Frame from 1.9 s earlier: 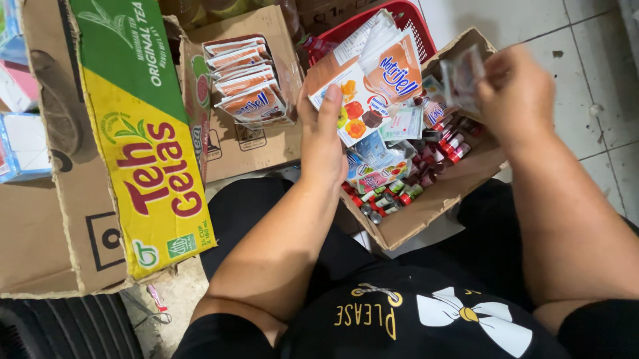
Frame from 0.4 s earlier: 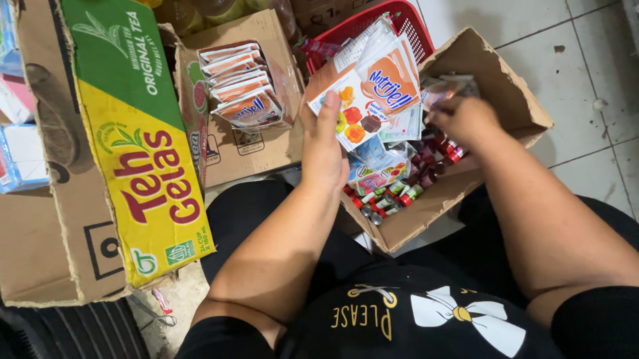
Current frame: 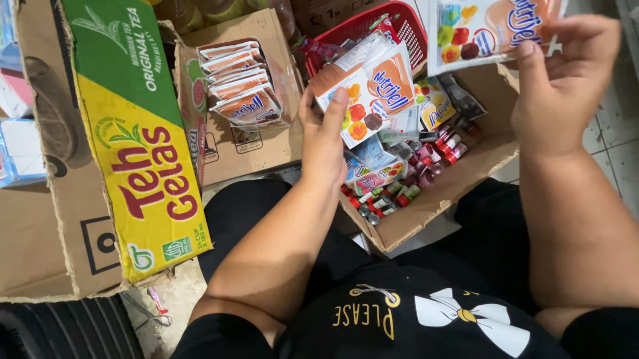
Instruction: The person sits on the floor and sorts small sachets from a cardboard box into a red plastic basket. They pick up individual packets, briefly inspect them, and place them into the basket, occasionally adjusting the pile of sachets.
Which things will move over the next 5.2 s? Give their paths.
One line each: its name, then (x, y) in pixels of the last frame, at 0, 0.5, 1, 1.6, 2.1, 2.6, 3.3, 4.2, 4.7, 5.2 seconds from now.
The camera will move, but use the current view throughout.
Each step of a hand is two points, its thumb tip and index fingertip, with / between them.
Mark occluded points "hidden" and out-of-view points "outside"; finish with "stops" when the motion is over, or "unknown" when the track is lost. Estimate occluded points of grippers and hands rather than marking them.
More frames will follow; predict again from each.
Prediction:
orange Nutrijell display box with sachets: (361, 92) (374, 96) (360, 87) (353, 85) (351, 78) (350, 80) (352, 85) (345, 136) (252, 151) (196, 184)
orange Nutrijell sachet: (491, 30) (388, 106) (374, 84) (367, 78) (369, 72) (368, 73) (372, 77) (368, 147) hidden hidden
pink Nutrijell sachet: (379, 177) (379, 177) (379, 177) (379, 177) (379, 177) (381, 203) (390, 207) stops
pink Nutrijell sachet: (401, 127) (401, 127) (401, 127) (405, 107) (424, 109) stops
left hand: (338, 94)/(315, 83) (350, 101)/(328, 79) (324, 97)/(316, 80) (313, 94)/(313, 73) (311, 89)/(313, 69) (313, 89)/(311, 71) (317, 89)/(314, 72) (328, 173)/(331, 154) (291, 186)/(296, 164) (314, 188)/(317, 170)
right hand: (519, 52)/(550, 28) (426, 114)/(437, 88) (443, 163)/(441, 132) (413, 120)/(410, 106) (395, 184)/(389, 138) (401, 206)/(382, 189) (430, 153)/(439, 125) (371, 183)/(373, 100) (300, 174)/(291, 99) (277, 155)/(259, 116)

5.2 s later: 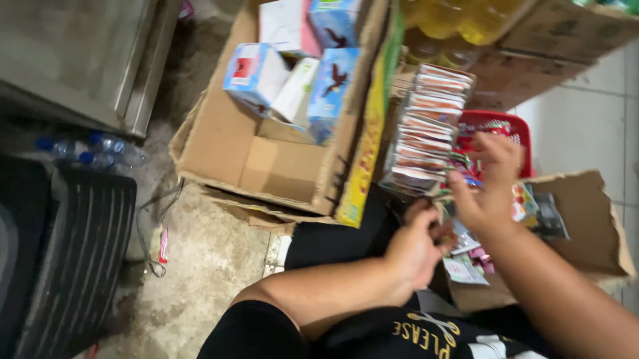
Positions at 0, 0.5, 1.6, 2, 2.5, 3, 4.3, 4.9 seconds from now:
large Teh Gelas cardboard box: (285, 120) (312, 131) (306, 126) (300, 122) (319, 131) (289, 105) stops
pink and red Nutrijell display box: (288, 27) (288, 27) (288, 27) (288, 27) (288, 27) (412, 87) (501, 158) (525, 155)
blue Nutrijell sachet: (618, 196) (618, 196) (618, 196) (618, 196) (618, 196) (618, 196) (618, 196) (558, 225)
left hand: (432, 213)/(433, 200) (463, 219)/(470, 208) (339, 247)/(358, 243) (210, 228)/(206, 217) (254, 222)/(221, 190) (184, 226)/(156, 200) (485, 138)/(510, 139) (503, 160)/(515, 146)
right hand: (454, 171)/(481, 136) (328, 250)/(297, 200) (299, 244)/(291, 227) (294, 264)/(278, 229) (340, 111)/(334, 37) (412, 147)/(460, 65) (552, 240)/(557, 213) (504, 249)/(496, 228)

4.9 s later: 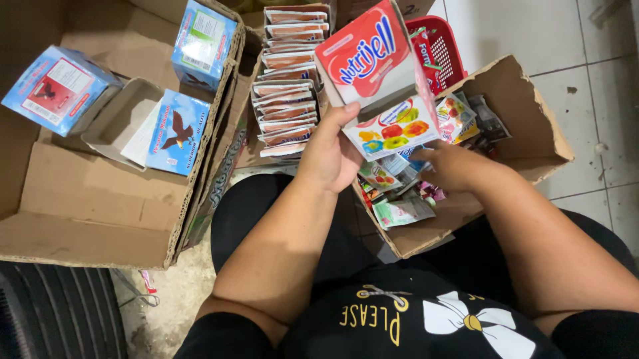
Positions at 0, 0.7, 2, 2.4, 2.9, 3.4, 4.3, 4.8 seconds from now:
pink and red Nutrijell display box: (379, 90) (386, 89) (417, 124) (393, 112) (391, 110) (424, 145) (433, 159) (408, 124)
blue Nutrijell sachet: (407, 163) (439, 140) (417, 94) (380, 78) (380, 80) (429, 120) hidden hidden
blue Nutrijell sachet: hidden (392, 165) hidden (388, 162) (444, 152) (518, 114) (449, 133) (398, 90)
left hand: (349, 108)/(365, 85) (368, 111)/(361, 74) (387, 112)/(383, 91) (358, 97)/(359, 76) (361, 98)/(356, 83) (405, 129)/(400, 112) (414, 153)/(413, 127) (380, 113)/(375, 91)
right hand: (422, 179)/(413, 159) (483, 138)/(463, 124) (488, 118)/(495, 101) (414, 180)/(382, 158) (476, 132)/(469, 133) (553, 86)/(567, 87) (481, 124)/(496, 115) (465, 125)/(475, 103)

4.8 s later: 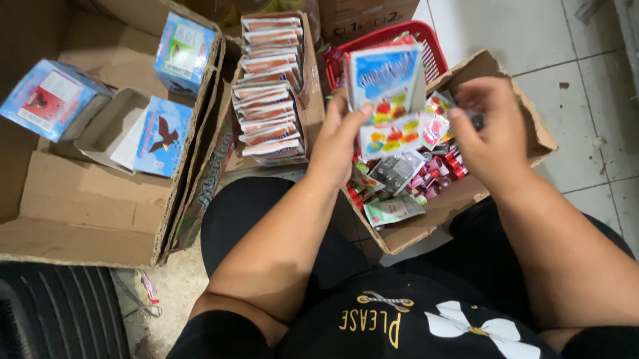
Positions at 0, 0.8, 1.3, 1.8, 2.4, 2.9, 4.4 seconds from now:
pink and red Nutrijell display box: (389, 115) (374, 99) (410, 136) (415, 140) (385, 110) (387, 107) (404, 118)
blue Nutrijell sachet: (385, 85) (363, 71) (410, 109) hidden hidden hidden hidden
green Nutrijell sachet: (365, 182) (415, 153) (492, 60) (433, 110) (378, 79) (381, 77) (409, 51)
pink Nutrijell sachet: (393, 209) (393, 209) (393, 209) (393, 209) (393, 209) (418, 200) (407, 91)
left hand: (367, 108)/(363, 87) (338, 96)/(348, 81) (395, 125)/(396, 111) (402, 130)/(402, 113) (348, 96)/(355, 80) (353, 94)/(359, 82) (375, 108)/(375, 90)
right hand: (450, 115)/(458, 93) (439, 140)/(432, 118) (485, 97)/(491, 83) (452, 117)/(467, 89) (416, 188)/(403, 171) (425, 191)/(416, 189) (439, 120)/(440, 99)

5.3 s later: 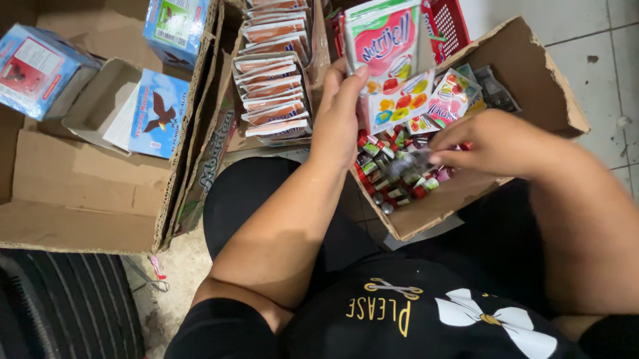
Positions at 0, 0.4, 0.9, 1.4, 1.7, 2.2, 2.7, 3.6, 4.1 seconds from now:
pink and red Nutrijell display box: (391, 85) (420, 105) (424, 109) (407, 88) (402, 85) (395, 85) (429, 133) (402, 96) (390, 90)
green Nutrijell sachet: (379, 10) (425, 33) (444, 42) (407, 9) (396, 3) (395, 12) (395, 15) (395, 20) (374, 16)
pink Nutrijell sachet: (385, 52) (424, 82) hidden hidden hidden hidden hidden hidden hidden
black Nutrijell sachet: (411, 165) (534, 23) (465, 84) (421, 56) (409, 47) (408, 52) (408, 46) (407, 33) hidden
pink Nutrijell sachet: (424, 122) hidden hidden hidden (429, 121) (443, 110) (509, 90) (397, 75) (383, 66)
left hand: (359, 72)/(362, 58) (394, 94)/(396, 78) (408, 103)/(402, 76) (377, 79)/(377, 59) (367, 74)/(369, 59) (372, 79)/(368, 61) (422, 119)/(421, 97) (367, 77)/(385, 64) (350, 71)/(370, 60)
right hand: (436, 165)/(436, 155) (569, 64)/(545, 66) (487, 92)/(486, 76) (456, 115)/(452, 91) (440, 151)/(440, 118) (480, 116)/(462, 110) (565, 59)/(579, 49) (456, 122)/(454, 99) (446, 117)/(450, 111)

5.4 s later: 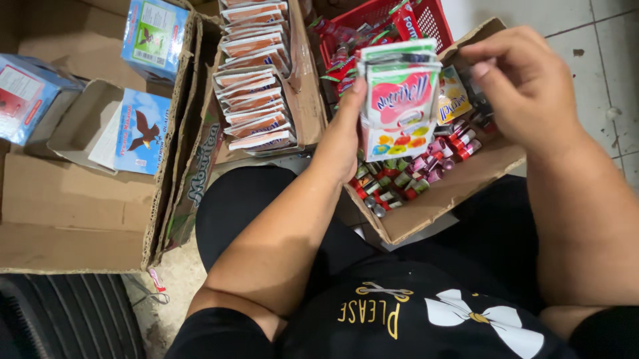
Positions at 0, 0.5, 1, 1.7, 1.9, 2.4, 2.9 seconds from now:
pink and red Nutrijell display box: (397, 118) (374, 101) (369, 97) (409, 138) (406, 136) (389, 113) (388, 109)
green Nutrijell sachet: (397, 48) (358, 32) (352, 32) (366, 37) (369, 38) (379, 41) (375, 41)
black Nutrijell sachet: (397, 60) (360, 45) hidden hidden hidden hidden hidden
pink Nutrijell sachet: (401, 102) (370, 87) (364, 78) hidden hidden hidden hidden
yellow Nutrijell sachet: (452, 96) (445, 91) (437, 107) (451, 86) (431, 104) (389, 93) (387, 90)
left hand: (355, 84)/(382, 79) (326, 80)/(354, 69) (323, 77)/(347, 69) (375, 97)/(403, 105) (373, 97)/(401, 102) (348, 84)/(375, 78) (343, 85)/(368, 75)
right hand: (478, 67)/(469, 53) (433, 153)/(433, 124) (459, 100)/(472, 110) (480, 76)/(499, 46) (457, 96)/(471, 70) (467, 101)/(470, 74) (466, 128)/(477, 118)

